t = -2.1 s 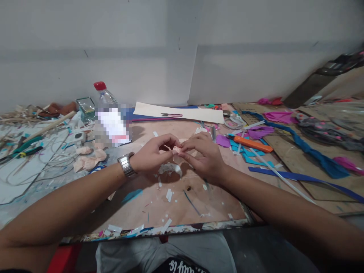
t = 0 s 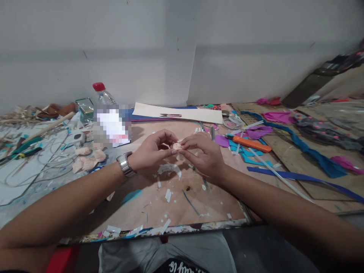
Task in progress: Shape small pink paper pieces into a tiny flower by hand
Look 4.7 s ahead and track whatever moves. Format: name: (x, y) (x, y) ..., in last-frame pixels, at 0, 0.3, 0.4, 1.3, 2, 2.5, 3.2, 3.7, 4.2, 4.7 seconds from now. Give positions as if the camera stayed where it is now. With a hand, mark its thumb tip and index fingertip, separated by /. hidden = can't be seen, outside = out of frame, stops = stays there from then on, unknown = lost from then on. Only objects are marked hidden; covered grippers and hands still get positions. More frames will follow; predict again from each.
pale pink crepe paper piece: (177, 146) (178, 145) (177, 145) (173, 148) (167, 140) (168, 143) (170, 145) (171, 147) stops
left hand: (181, 150)/(177, 143) (180, 148)/(175, 143) (180, 148)/(175, 143) (177, 143)/(173, 141) (161, 124)/(158, 126) (162, 129)/(163, 128) (165, 131)/(164, 130) (171, 136)/(169, 134) (175, 140)/(172, 138) (176, 141)/(173, 139)
right hand: (180, 151)/(182, 151) (179, 151)/(183, 150) (179, 151)/(183, 151) (176, 157)/(179, 145) (180, 148)/(182, 136) (181, 147)/(181, 150) (180, 148)/(183, 155) (181, 149)/(178, 155) (177, 154)/(177, 157) (178, 152)/(180, 155)

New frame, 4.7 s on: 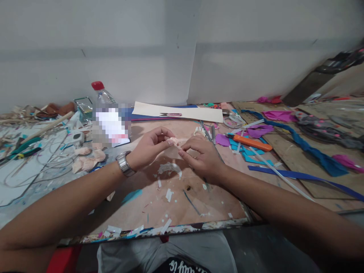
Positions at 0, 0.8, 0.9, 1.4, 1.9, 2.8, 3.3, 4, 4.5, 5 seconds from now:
left hand: (176, 140)/(173, 138) (179, 144)/(172, 144) (179, 145)/(174, 145) (181, 148)/(181, 146) (179, 146)/(178, 144) (181, 147)/(177, 147) (181, 145)/(176, 145) (179, 147)/(178, 143) (180, 145)/(176, 140) (180, 145)/(178, 144)
right hand: (178, 152)/(180, 155) (181, 149)/(181, 150) (181, 149)/(181, 150) (181, 149)/(182, 150) (180, 151)/(179, 151) (181, 151)/(178, 152) (179, 150)/(180, 151) (177, 148)/(184, 150) (181, 150)/(182, 147) (181, 148)/(182, 150)

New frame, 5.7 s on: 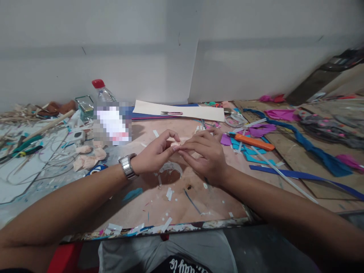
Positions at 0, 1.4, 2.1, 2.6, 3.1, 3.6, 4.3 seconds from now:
pale pink crepe paper piece: (176, 144) (180, 151) (180, 145) (179, 144) (179, 145) (181, 150) (182, 145)
left hand: (182, 145)/(179, 143) (180, 150)/(184, 128) (183, 148)/(181, 144) (181, 143)/(180, 145) (181, 143)/(182, 145) (183, 145)/(184, 148) (182, 144)/(175, 151)
right hand: (181, 150)/(179, 149) (181, 152)/(179, 149) (180, 147)/(182, 143) (182, 147)/(181, 143) (182, 147)/(184, 143) (183, 151)/(178, 143) (186, 146)/(186, 139)

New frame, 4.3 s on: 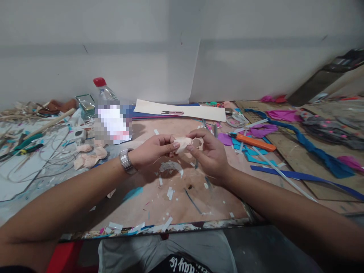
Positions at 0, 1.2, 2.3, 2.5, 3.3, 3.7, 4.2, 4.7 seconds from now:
pale pink crepe paper piece: (183, 145) (179, 144) (178, 144) (178, 145) (178, 145) (178, 150) (183, 144) (183, 142)
left hand: (184, 144)/(177, 151) (182, 143)/(183, 140) (183, 145)/(183, 143) (183, 144)/(182, 143) (182, 145)/(185, 134) (182, 150)/(189, 126) (178, 137)/(178, 144) (182, 142)/(175, 145)
right hand: (188, 146)/(188, 139) (182, 147)/(186, 146) (182, 149)/(186, 145) (182, 148)/(186, 147) (182, 147)/(185, 146) (179, 154)/(175, 144) (184, 147)/(186, 139) (186, 143)/(186, 137)

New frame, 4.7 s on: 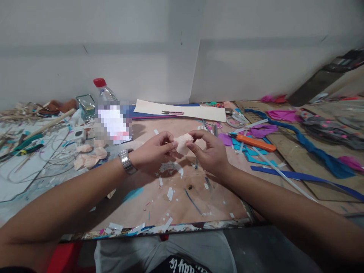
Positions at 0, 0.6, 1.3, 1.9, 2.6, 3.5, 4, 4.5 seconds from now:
left hand: (183, 142)/(176, 145) (184, 146)/(183, 144) (183, 147)/(184, 146) (178, 140)/(180, 135) (181, 141)/(181, 136) (184, 151)/(187, 141) stops
right hand: (186, 143)/(187, 137) (179, 154)/(179, 140) (184, 146)/(185, 140) (189, 142)/(188, 141) (186, 144)/(191, 151) (184, 145)/(188, 148) (182, 146)/(189, 146) (178, 148)/(179, 146)

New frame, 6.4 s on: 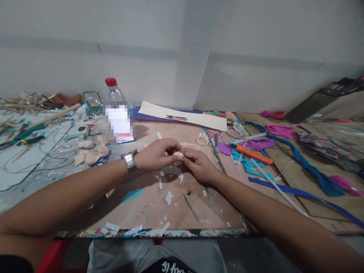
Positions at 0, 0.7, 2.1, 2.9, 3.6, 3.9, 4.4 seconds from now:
pale pink crepe paper piece: (179, 155) (172, 138) (174, 142) (172, 140) stops
left hand: (184, 157)/(182, 154) (174, 138)/(175, 138) (175, 140)/(175, 140) (176, 142)/(175, 137) (176, 144)/(166, 152) (175, 140)/(163, 150) (175, 140)/(163, 148)
right hand: (179, 157)/(178, 164) (170, 140)/(171, 152) (167, 151)/(170, 157) (171, 142)/(173, 153) (172, 141)/(172, 145) stops

